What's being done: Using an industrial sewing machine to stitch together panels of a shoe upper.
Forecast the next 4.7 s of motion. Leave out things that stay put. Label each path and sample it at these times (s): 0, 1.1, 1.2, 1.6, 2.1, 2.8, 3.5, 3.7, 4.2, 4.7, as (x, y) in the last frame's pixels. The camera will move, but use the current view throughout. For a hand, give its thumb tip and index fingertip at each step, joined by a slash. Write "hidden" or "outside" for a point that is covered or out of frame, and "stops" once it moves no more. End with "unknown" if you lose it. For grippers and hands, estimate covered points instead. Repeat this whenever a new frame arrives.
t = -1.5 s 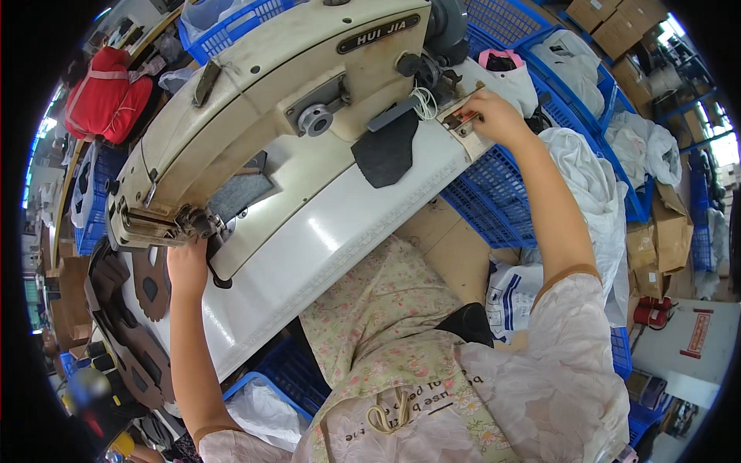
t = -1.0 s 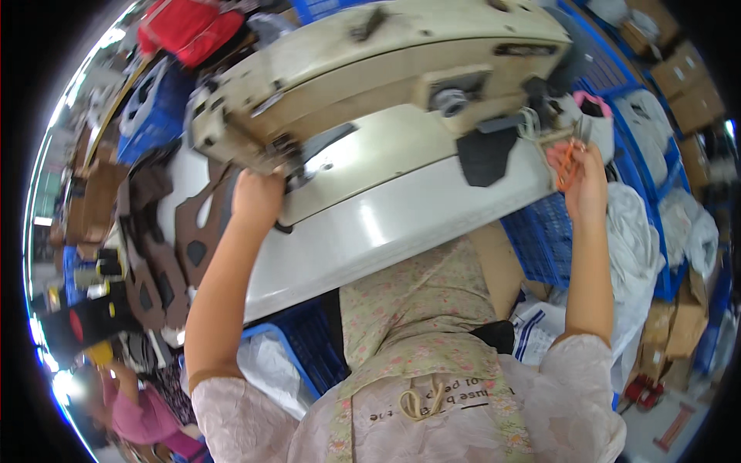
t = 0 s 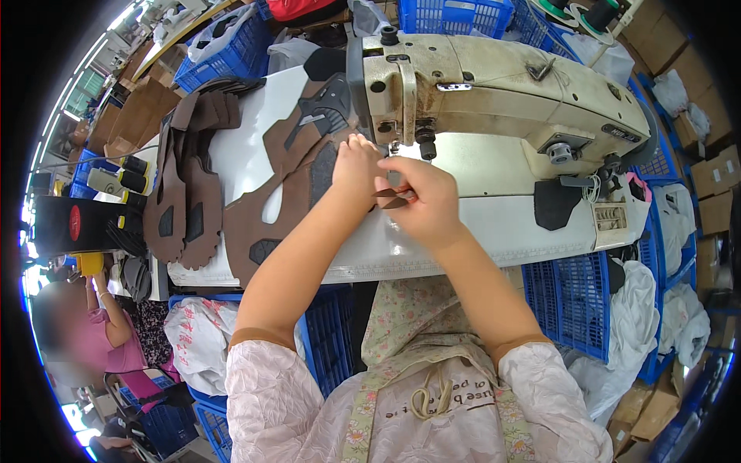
orange-handled thread snips: (396, 197) (354, 169) (355, 170) (359, 213) (416, 246) (313, 234) (285, 281) (289, 306) (353, 330) (385, 368)
brown shoe upper with grey patch: (295, 174) (270, 167) (272, 167) (256, 152) (197, 234) (221, 321) (226, 338) (228, 341) (248, 326) (221, 326)
left hand: (374, 168)/(367, 150) (319, 148)/(323, 131) (321, 148)/(324, 130) (313, 129)/(312, 129) (153, 189)/(155, 147) (174, 318)/(167, 291) (182, 332)/(173, 306) (184, 336)/(178, 312) (212, 364)/(214, 349) (198, 337)/(203, 301)
right hand: (377, 184)/(382, 167) (360, 143)/(339, 154) (359, 143)/(340, 152) (357, 186)/(336, 204) (409, 243)/(382, 206) (313, 244)/(309, 223) (308, 274)/(287, 279) (314, 293)/(295, 306) (373, 326)/(354, 343) (380, 357)/(369, 370)

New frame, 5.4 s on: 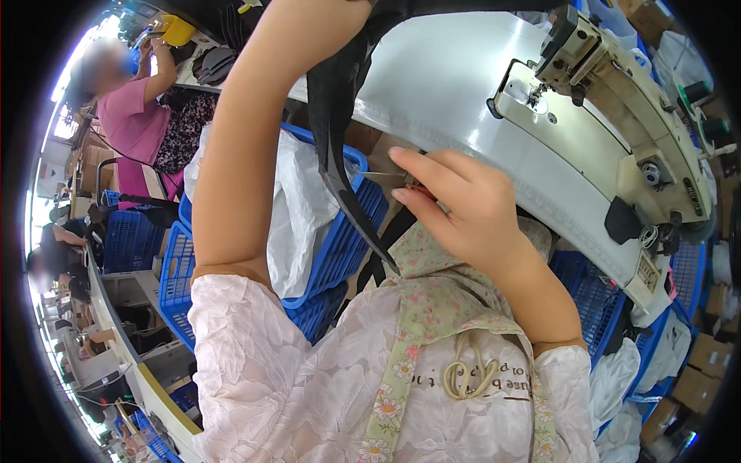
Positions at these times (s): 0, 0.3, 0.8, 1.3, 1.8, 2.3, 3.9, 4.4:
orange-handled thread snips: (408, 179) (373, 175) (371, 185) (361, 184) (373, 186) (381, 178) (371, 209) (415, 205)
brown shoe upper with grey patch: (345, 69) (344, 68) (351, 66) (351, 91) (359, 102) (361, 102) (210, 308) hidden
left hand: outside outside outside (396, 10)/outside (409, 14)/(439, 5) (410, 13)/(440, 6) (152, 301)/(150, 292) (293, 51)/(272, 30)
right hand: (406, 195)/(397, 157) (386, 189)/(374, 155) (389, 198)/(375, 168) (411, 200)/(385, 167) (431, 207)/(403, 169) (439, 202)/(414, 166) (393, 219)/(382, 186) (410, 222)/(405, 191)

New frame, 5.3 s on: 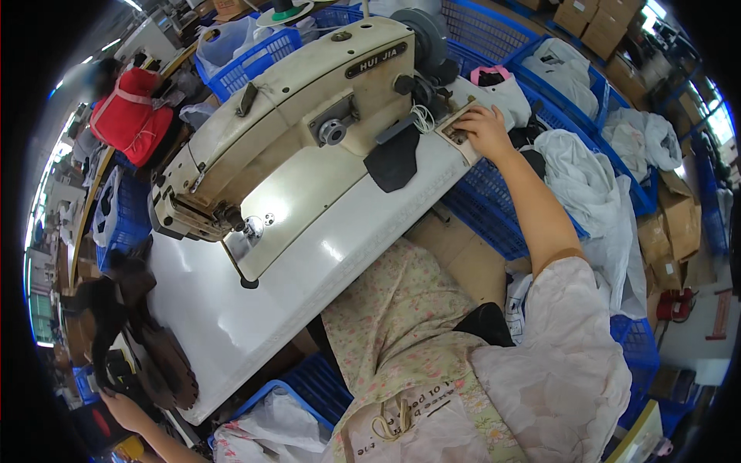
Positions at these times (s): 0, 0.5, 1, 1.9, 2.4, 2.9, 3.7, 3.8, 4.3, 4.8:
brown shoe upper with black trim: (110, 330) (147, 371) (212, 369) (212, 388) (215, 327) (282, 295) (273, 299) stops
dark grey fabric patch: (391, 163) (392, 164) (398, 160) (382, 190) (322, 291) (264, 303) (253, 267) (245, 259) (257, 267) (253, 268)
left hand: (106, 386)/(101, 387) (130, 411)/(125, 413) (205, 431)/(178, 400) (208, 383)/(217, 380) (322, 272)/(309, 292) (273, 296)/(272, 282) (271, 284)/(258, 258) (267, 280)/(254, 253) (266, 293)/(269, 267) (265, 293)/(268, 265)
right hand: (470, 132)/(454, 126) (397, 167)/(420, 166) (403, 163)/(425, 165) (401, 193)/(425, 199) (354, 310)/(360, 303) (323, 251)/(348, 245) (304, 261)/(303, 221) (303, 260)/(302, 220) (303, 261)/(302, 222) (302, 257)/(291, 228)

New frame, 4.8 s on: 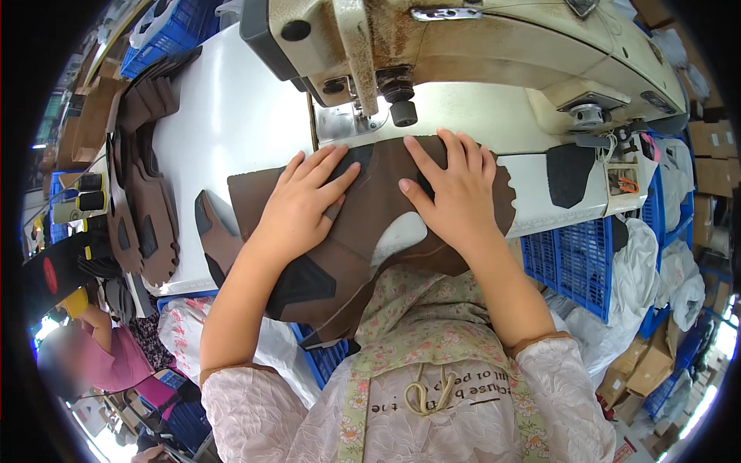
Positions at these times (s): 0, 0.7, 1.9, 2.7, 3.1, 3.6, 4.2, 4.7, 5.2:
brown shoe upper with black trim: (361, 226) (356, 206) (359, 199) (359, 195) stops
dark grey fabric patch: (345, 168) (341, 139) (332, 135) (335, 131) (329, 134) (326, 133) (327, 133) (330, 127) (320, 131)
left hand: (329, 197)/(356, 167) (325, 169)/(347, 138) (323, 160)/(346, 129) (321, 161)/(342, 131) (322, 163)/(343, 133) (314, 161)/(338, 131) (317, 163)/(339, 133) (312, 169)/(343, 133) (305, 176)/(346, 140)
right hand: (406, 183)/(416, 141) (399, 151)/(402, 113) (396, 146)/(401, 110) (393, 149)/(398, 112) (391, 151)/(397, 113) (389, 149)/(395, 112) (388, 148)/(398, 119) (389, 145)/(404, 127) (391, 143)/(396, 108)

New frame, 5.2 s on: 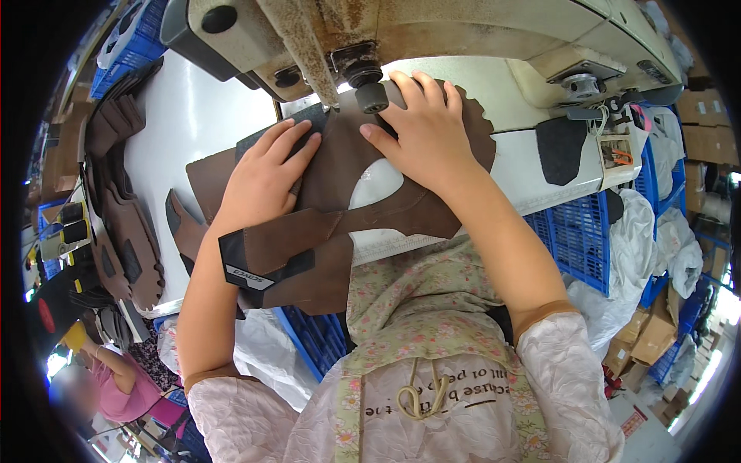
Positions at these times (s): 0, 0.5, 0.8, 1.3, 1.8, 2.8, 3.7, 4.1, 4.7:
brown shoe upper with black trim: (338, 185) (346, 183) (347, 180) (359, 176) (360, 183) (373, 161) (367, 154) (354, 150) (344, 146)
dark grey fabric patch: (289, 127) (294, 128) (290, 129) (295, 127) (294, 128) (297, 122) (296, 114) (291, 112) (291, 107)
left hand: (279, 178)/(318, 134) (294, 180)/(316, 130) (292, 191)/(314, 144) (315, 172)/(326, 130) (310, 174)/(328, 141) (332, 159)/(339, 125) (328, 162)/(330, 130) (317, 159)/(312, 136) (301, 157)/(300, 133)
right hand: (367, 131)/(369, 93) (374, 131)/(375, 90) (373, 148)/(377, 102) unknown

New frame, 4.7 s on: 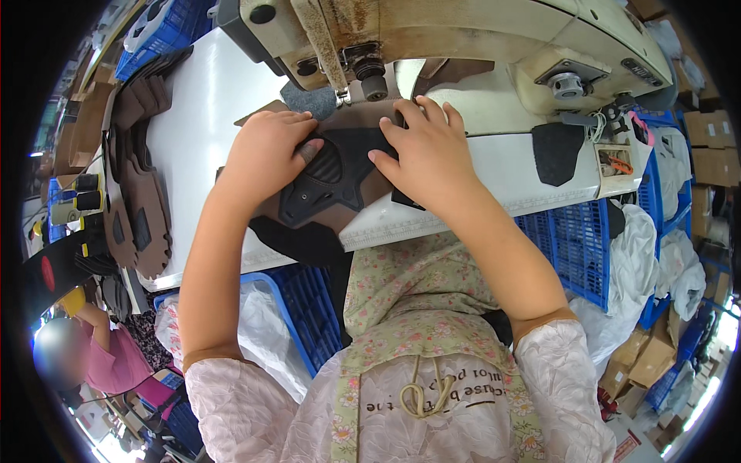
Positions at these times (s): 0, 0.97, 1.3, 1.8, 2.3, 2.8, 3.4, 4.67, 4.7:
brown shoe upper with black trim: (353, 139) (361, 140) (352, 138) (359, 137) (362, 134) (366, 135) (361, 146) (365, 124) (364, 124)
dark grey fabric patch: (308, 100) (309, 105) (306, 104) (307, 104) (308, 103) (306, 98) (303, 102) (285, 96) (284, 97)
left hand: (313, 145)/(314, 125) (337, 146)/(326, 130) (332, 146)/(321, 127) (339, 147)/(328, 126) (350, 145)/(336, 125) (353, 132)/(339, 112) (331, 160)/(332, 120) (293, 146)/(327, 109) (293, 148)/(330, 110)
right hand: (377, 155)/(390, 124) (369, 142)/(392, 108) (362, 142)/(386, 111) (373, 139)/(392, 115) (383, 125)/(399, 96) (383, 107)/(397, 74) (364, 122)/(390, 94) (383, 129)/(393, 102) (384, 128)/(393, 102)

